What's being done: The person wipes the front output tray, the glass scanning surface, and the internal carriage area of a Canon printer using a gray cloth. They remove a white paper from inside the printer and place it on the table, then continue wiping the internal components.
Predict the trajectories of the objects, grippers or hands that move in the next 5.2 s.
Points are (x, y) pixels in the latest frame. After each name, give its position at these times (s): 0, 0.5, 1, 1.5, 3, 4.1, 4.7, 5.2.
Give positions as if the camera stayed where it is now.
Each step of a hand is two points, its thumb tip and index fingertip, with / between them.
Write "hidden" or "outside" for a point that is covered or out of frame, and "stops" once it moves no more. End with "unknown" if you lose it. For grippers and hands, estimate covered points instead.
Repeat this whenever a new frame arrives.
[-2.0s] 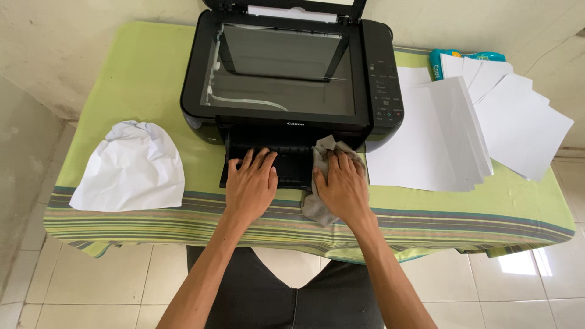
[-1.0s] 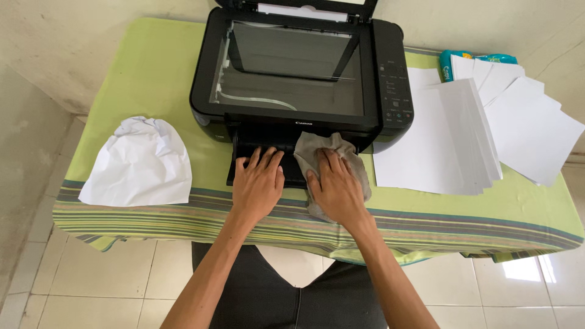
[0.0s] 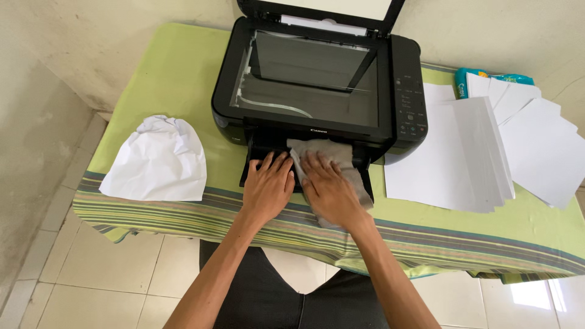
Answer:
gray cloth: (329, 175) (339, 176) (333, 181) (326, 178) (350, 181) (350, 182) (346, 182) (327, 181)
left hand: (290, 173)/(287, 159) (288, 174)/(287, 156) (289, 173)/(288, 156) (260, 176)/(261, 162) (308, 177)/(305, 164) (307, 177)/(305, 165) (307, 176)/(305, 165) (264, 171)/(265, 163)
right hand: (307, 180)/(306, 158) (309, 176)/(313, 158) (306, 193)/(303, 175) (295, 186)/(301, 164) (339, 174)/(351, 159) (333, 168)/(347, 161) (330, 181)/(339, 166) (299, 189)/(308, 166)

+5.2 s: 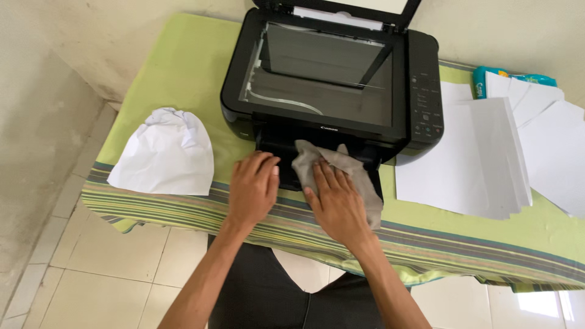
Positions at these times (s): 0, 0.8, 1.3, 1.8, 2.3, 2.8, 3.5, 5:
gray cloth: (338, 181) (324, 180) (295, 173) (294, 176) (304, 177) (312, 175) (332, 185) (350, 182)
left hand: (274, 169)/(275, 160) (248, 167)/(248, 156) (242, 168)/(243, 154) (235, 165)/(239, 152) (246, 168)/(248, 154) (251, 169)/(252, 155) (254, 174)/(259, 159) (293, 168)/(292, 153)
right hand: (309, 188)/(319, 164) (296, 188)/(303, 162) (258, 171)/(268, 144) (258, 175)/(269, 151) (283, 185)/(288, 161) (289, 180)/(291, 159) (315, 185)/(313, 168) (321, 183)/(327, 165)

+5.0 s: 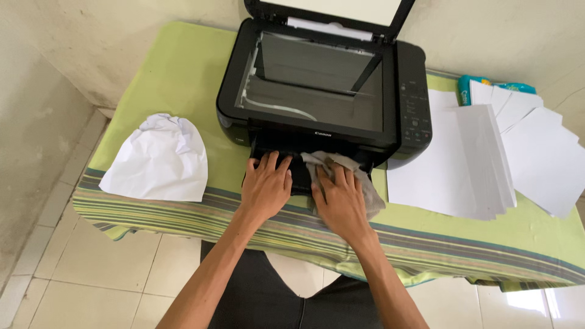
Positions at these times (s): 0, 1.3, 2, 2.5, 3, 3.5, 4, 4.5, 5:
gray cloth: (344, 185) (339, 181) (358, 185) (350, 187) (334, 188) (344, 188) (354, 198) (347, 198) (340, 192)
left hand: (287, 172)/(286, 157) (287, 172)/(286, 156) (289, 172)/(287, 155) (289, 172)/(288, 156) (286, 172)/(285, 157) (287, 172)/(286, 155) (282, 204)/(279, 181) (274, 188)/(275, 178) (286, 138)/(289, 113)
right hand: (315, 186)/(321, 169) (298, 175)/(319, 169) (339, 186)/(343, 167) (328, 195)/(328, 172) (303, 190)/(303, 169) (318, 181)/(324, 163) (343, 209)/(340, 189) (334, 198)/(319, 185) (338, 155)/(344, 116)

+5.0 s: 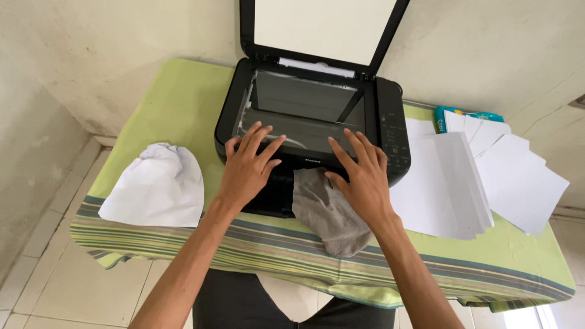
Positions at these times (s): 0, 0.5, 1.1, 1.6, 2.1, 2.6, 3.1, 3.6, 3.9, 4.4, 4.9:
gray cloth: (331, 211) (331, 211) (329, 214) (351, 144) (319, 122) (340, 123) (317, 120) (329, 108) (306, 112) (327, 113) (321, 113)
left hand: (280, 162)/(283, 139) (280, 162)/(281, 144) (283, 193)/(287, 178) (271, 150)/(275, 137) (268, 129)/(266, 110) (274, 123)/(267, 104) (272, 119)/(268, 101) (272, 119)/(266, 101) (263, 114)/(262, 99) (256, 122)/(258, 100) (253, 123)/(258, 100)
right hand: (328, 177)/(332, 142) (329, 171)/(330, 149) (308, 223)/(306, 205) (369, 129)/(367, 116) (298, 135)/(299, 114) (322, 133)/(317, 117) (303, 130)/(295, 111) (311, 113)/(318, 91) (291, 119)/(295, 96) (307, 118)/(316, 97) (304, 119)/(309, 100)

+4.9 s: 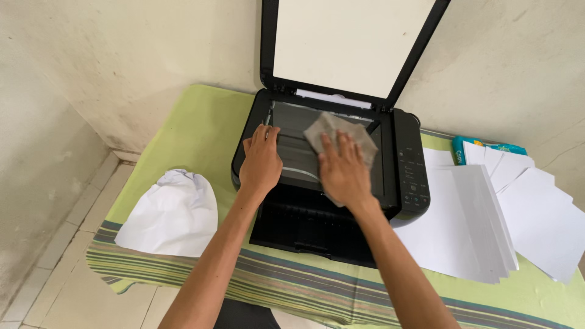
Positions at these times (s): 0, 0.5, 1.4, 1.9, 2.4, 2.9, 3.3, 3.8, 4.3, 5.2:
gray cloth: (340, 148) (324, 143) (327, 143) (316, 137) (331, 164) (293, 150) (289, 120) (293, 129) (330, 167) (359, 147)
left hand: (269, 153)/(276, 131) (271, 152)/(275, 127) (275, 155)/(275, 129) (272, 153)/(272, 127) (248, 152)/(259, 126) (242, 153)/(243, 129) (242, 154)/(241, 130) (243, 151)/(244, 130) stops
right hand: (322, 152)/(327, 132) (304, 148)/(313, 128) (310, 155)/(312, 132) (299, 142)/(303, 120) (318, 179)/(313, 157) (281, 163)/(275, 142) (276, 126)/(274, 107) (278, 137)/(278, 116) (315, 181)/(315, 156) (338, 148)/(346, 127)

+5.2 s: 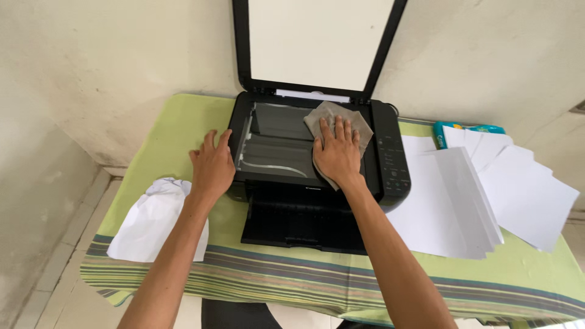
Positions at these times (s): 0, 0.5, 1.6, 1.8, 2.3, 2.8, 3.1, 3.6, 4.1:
gray cloth: (338, 137) (352, 163) (347, 132) (347, 145) (350, 151) (350, 123) (349, 122) (348, 147) (348, 121)
left hand: (227, 150)/(227, 129) (300, 146)/(288, 122) (301, 144)/(289, 121) stops
right hand: (318, 139)/(325, 119) (333, 173)/(340, 150) (329, 135)/(337, 113) (329, 149)/(335, 125) (331, 160)/(338, 136) (330, 124)/(340, 104) (329, 124)/(338, 103) (330, 154)/(337, 131) (327, 121)/(340, 100)

